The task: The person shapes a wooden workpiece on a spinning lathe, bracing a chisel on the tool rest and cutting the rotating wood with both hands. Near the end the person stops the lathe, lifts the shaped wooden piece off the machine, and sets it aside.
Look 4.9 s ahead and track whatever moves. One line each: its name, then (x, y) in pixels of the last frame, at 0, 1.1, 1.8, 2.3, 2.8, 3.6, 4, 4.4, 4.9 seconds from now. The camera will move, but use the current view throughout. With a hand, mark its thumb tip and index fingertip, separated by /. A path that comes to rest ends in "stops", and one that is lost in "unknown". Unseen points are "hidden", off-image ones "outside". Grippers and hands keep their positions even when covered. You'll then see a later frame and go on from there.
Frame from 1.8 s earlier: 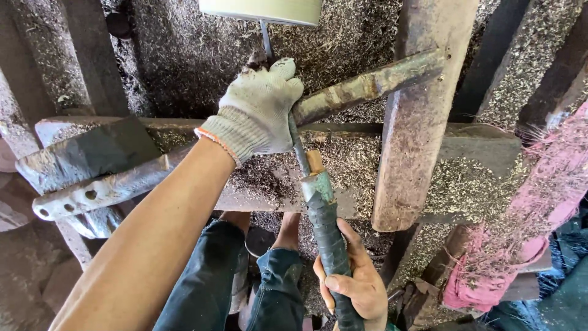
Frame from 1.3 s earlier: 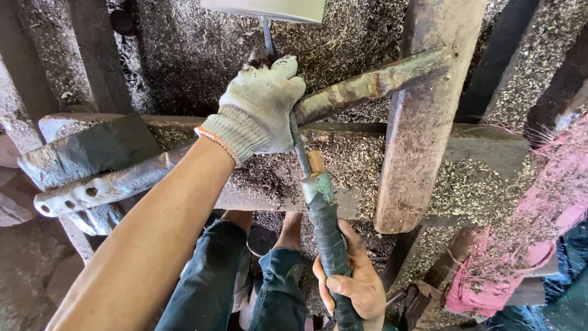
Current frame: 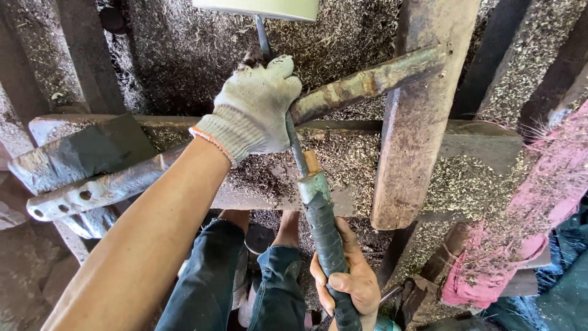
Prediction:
long chisel with dark wrapped grip and pale wooden handle: (328, 244) (319, 247) (299, 246) (326, 329) outside hidden outside outside outside
long tool rest bar with holes: (297, 109) (297, 109) (297, 109) (297, 109) (297, 109) (344, 117) (380, 72) (396, 103) (396, 103)
left hand: (276, 127)/(278, 106) (276, 129)/(282, 106) (280, 120)/(289, 101) (291, 110)/(297, 62) outside (522, 1)/(438, 36) (442, 79)/(384, 85) (315, 2)/(261, 47) outside
right hand: (335, 278)/(336, 220) (323, 282)/(336, 224) (305, 292)/(331, 233) outside/(381, 296) outside unknown

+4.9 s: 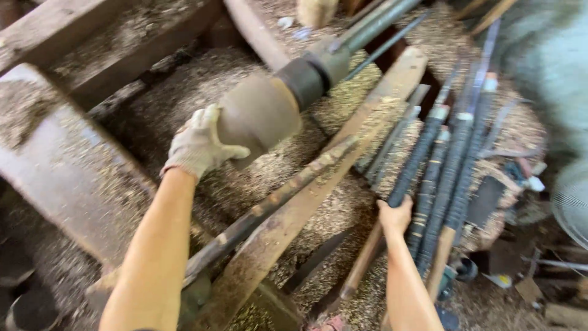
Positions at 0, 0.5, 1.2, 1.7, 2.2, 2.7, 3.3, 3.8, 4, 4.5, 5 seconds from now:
chisel with black wrapped grip and brown wooden handle: (413, 164) (575, 181) (414, 296) (400, 234) (402, 204) (392, 227) (372, 240) (362, 245) (368, 239) (395, 219) (398, 218)
long tool rest bar with holes: (234, 234) (234, 234) (231, 247) (242, 234) stops
left hand: (248, 155)/(214, 106) (257, 207)/(226, 176) (286, 224)/(271, 215) (320, 172)/(330, 153) (315, 174)/(316, 170) (318, 174)/(318, 166) (320, 163)/(319, 161) (315, 171)/(316, 164) (316, 170)/(316, 163) (317, 170)/(314, 165) (316, 177)/(315, 169)
right hand: (380, 201)/(406, 194) (579, 249)/(567, 225) (412, 305)/(393, 260) (397, 258)/(388, 208) (411, 232)/(375, 191) (395, 255)/(370, 213) (373, 270)/(358, 225) (361, 278)/(352, 234) (370, 273)/(353, 228) (399, 248)/(370, 213) (401, 245)/(372, 212)

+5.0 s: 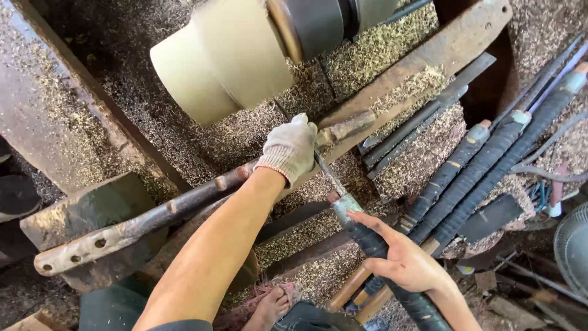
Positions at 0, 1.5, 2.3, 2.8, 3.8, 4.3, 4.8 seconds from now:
chisel with black wrapped grip and brown wooden handle: (375, 246) (328, 261) (375, 241) (366, 246) (320, 260) (353, 249) (365, 243)
right hand: (370, 264)/(353, 215) (320, 279)/(319, 228) (372, 261)/(349, 207) (361, 265)/(348, 215) (310, 278)/(314, 228) (348, 267)/(335, 218) (359, 262)/(345, 212)

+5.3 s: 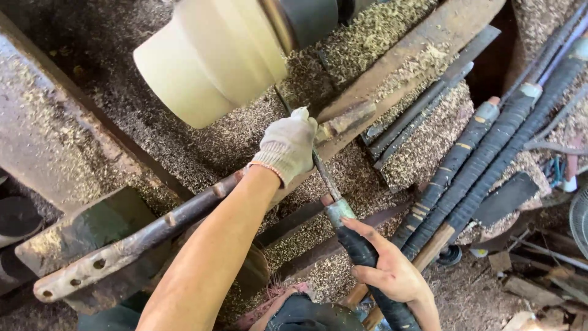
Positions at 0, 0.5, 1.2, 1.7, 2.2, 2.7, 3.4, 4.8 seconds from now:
chisel with black wrapped grip and brown wooden handle: (362, 251) (340, 259) (373, 248) (348, 254) (333, 256) (335, 268) (342, 289) (349, 255)
long tool rest bar with holes: (207, 198) (207, 198) (207, 198) (207, 198) (207, 198) (207, 198) (163, 228) (183, 216)
left hand: (299, 151)/(302, 134) (298, 152)/(303, 136) (307, 152)/(305, 136) (300, 152)/(303, 135) (301, 146)/(305, 133) (293, 158)/(321, 119) (238, 216)/(219, 198) (281, 161)/(287, 148)
right hand: (357, 275)/(344, 222) (332, 278)/(330, 227) (365, 268)/(350, 214) (340, 278)/(335, 222) (323, 276)/(324, 225) (324, 279)/(349, 223) (331, 303)/(352, 250) (344, 291)/(338, 214)

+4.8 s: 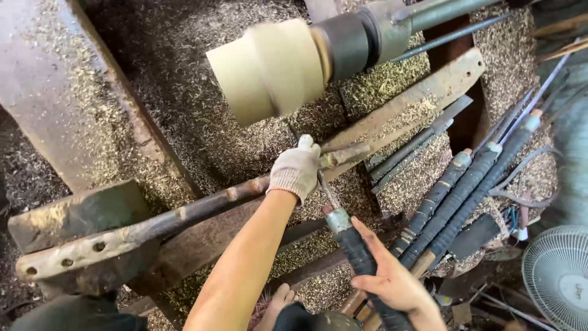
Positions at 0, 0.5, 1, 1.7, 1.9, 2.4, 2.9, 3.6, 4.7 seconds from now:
chisel with black wrapped grip and brown wooden handle: (359, 256) (364, 256) (368, 253) (341, 273) (344, 269) (372, 254) (369, 254) (344, 271) (373, 259)
left hand: (305, 168)/(311, 158) (312, 161)/(312, 158) (309, 164)/(307, 159) (312, 160)/(311, 152) (308, 165)/(311, 156) (313, 159)/(311, 155) (313, 161)/(309, 155) (320, 147)/(310, 151) (310, 160)/(310, 156)
right hand: (354, 288)/(351, 220) (360, 285)/(355, 221) (365, 279)/(351, 225) (332, 298)/(330, 250) (336, 295)/(334, 247) (370, 280)/(355, 237) (366, 282)/(353, 239) (335, 291)/(332, 246) (371, 280)/(352, 240)

